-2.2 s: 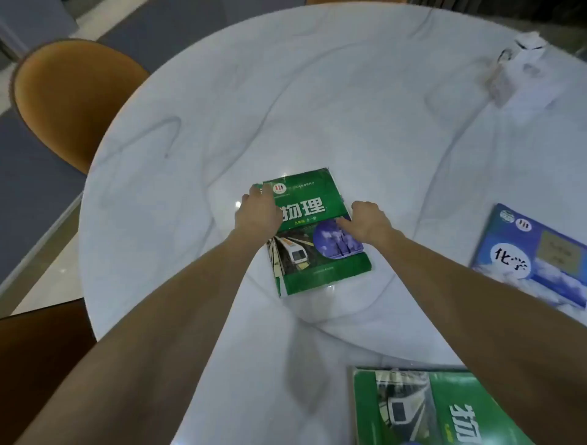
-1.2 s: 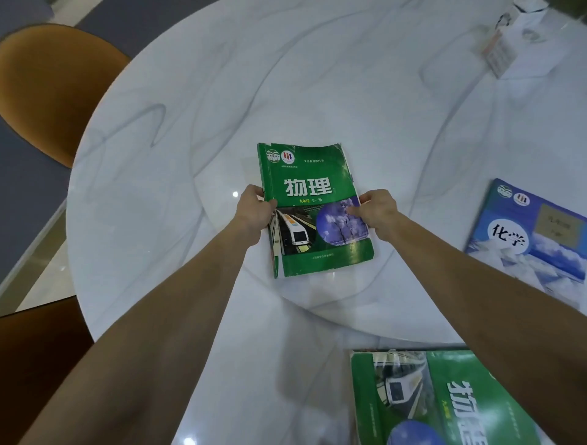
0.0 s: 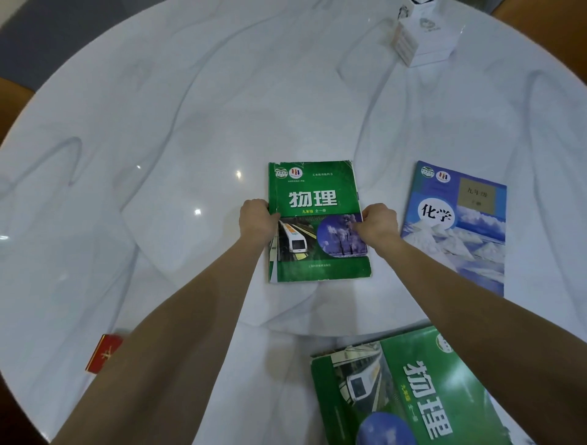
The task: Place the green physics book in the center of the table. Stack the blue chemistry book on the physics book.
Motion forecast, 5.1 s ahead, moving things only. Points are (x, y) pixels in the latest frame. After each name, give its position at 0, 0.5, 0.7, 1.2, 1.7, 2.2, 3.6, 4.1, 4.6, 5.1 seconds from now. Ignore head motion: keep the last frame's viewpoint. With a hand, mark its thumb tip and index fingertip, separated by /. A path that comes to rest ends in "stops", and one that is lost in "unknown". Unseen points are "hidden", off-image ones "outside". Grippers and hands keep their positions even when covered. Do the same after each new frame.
blue chemistry book: (456, 225) (456, 225) (456, 225) (456, 225) (456, 225) (459, 230) (329, 219) (322, 226) stops
left hand: (276, 212)/(272, 218) (273, 223)/(270, 230) (273, 220)/(268, 226) (350, 201)/(344, 197) (407, 218)/(402, 207) (422, 221)/(411, 206) (286, 217)/(280, 207) (278, 231)/(274, 235) (274, 234)/(267, 237) (276, 232)/(267, 229)
right hand: (357, 224)/(362, 225) (359, 233)/(364, 230) (359, 231)/(365, 229) (418, 219)/(422, 219) (480, 239)/(486, 231) (495, 246)/(503, 244) (370, 223)/(373, 212) (365, 234)/(367, 241) (359, 233)/(363, 235) (364, 233)/(370, 231)

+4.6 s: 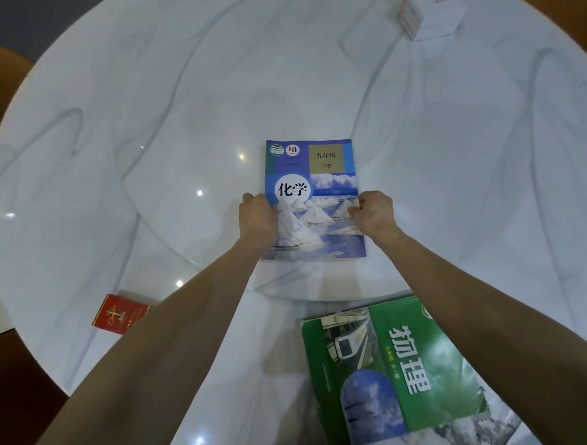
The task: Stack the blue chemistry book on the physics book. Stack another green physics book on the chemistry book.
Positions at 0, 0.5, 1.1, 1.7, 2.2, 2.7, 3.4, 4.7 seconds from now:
blue chemistry book: (312, 198) (313, 202) (325, 248) stops
glossy green physics book: (389, 364) (389, 364) (389, 364) (385, 365) (380, 365) (385, 375) (400, 296) (315, 193)
left hand: (270, 204)/(263, 208) (272, 202)/(263, 199) (351, 255)/(348, 246) (370, 323)/(367, 311) (372, 334)/(371, 308) (362, 324)/(364, 313) (351, 264)/(350, 253) (268, 192)/(272, 189)
right hand: (353, 206)/(357, 209) (357, 206)/(364, 204) (399, 278)/(403, 271) (427, 397)/(431, 397) (398, 427)/(409, 433) (407, 440)/(409, 432) (454, 339)/(445, 329) (361, 196)/(353, 194)

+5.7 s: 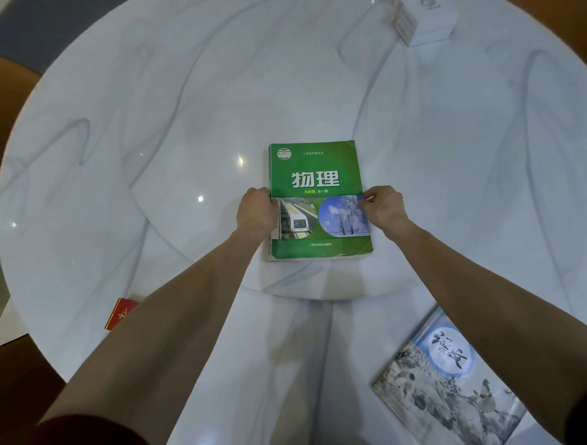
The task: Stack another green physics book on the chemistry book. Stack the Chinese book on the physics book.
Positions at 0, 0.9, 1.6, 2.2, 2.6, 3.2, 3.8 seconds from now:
Chinese textbook with ink painting cover: (460, 381) (460, 381) (459, 378) (463, 382) (483, 342) (395, 208) (324, 184)
left hand: (271, 197)/(268, 202) (377, 260)/(369, 253) (425, 342)/(421, 330) (423, 343)/(425, 345) (436, 303)/(437, 299) (336, 190)/(332, 185) (273, 176)/(270, 175)
right hand: (367, 199)/(366, 200) (436, 278)/(438, 275) (501, 408)/(516, 403) (517, 428)/(517, 422) (538, 382)/(534, 374) (450, 214)/(446, 209) (368, 180)/(365, 178)

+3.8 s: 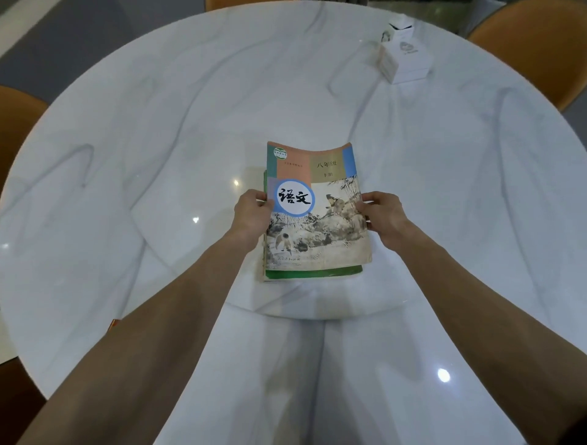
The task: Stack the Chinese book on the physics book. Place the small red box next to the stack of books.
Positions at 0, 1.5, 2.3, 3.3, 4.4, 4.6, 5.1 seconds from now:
Chinese textbook with ink painting cover: (316, 207) (310, 221) stops
small red box: (115, 323) (115, 323) (115, 323) (135, 332) (223, 272) (282, 259) (429, 272)
left hand: (268, 200)/(265, 198) (263, 231)/(262, 235) (241, 223)/(237, 224) (148, 341)/(115, 330) (237, 298)/(217, 266) (298, 285)/(280, 249) (444, 303)/(433, 264)
right hand: (356, 204)/(354, 202) (352, 221)/(352, 217) (320, 205)/(324, 203) (140, 325)/(145, 314) (236, 274)/(235, 265) (300, 264)/(297, 256) (454, 282)/(449, 273)

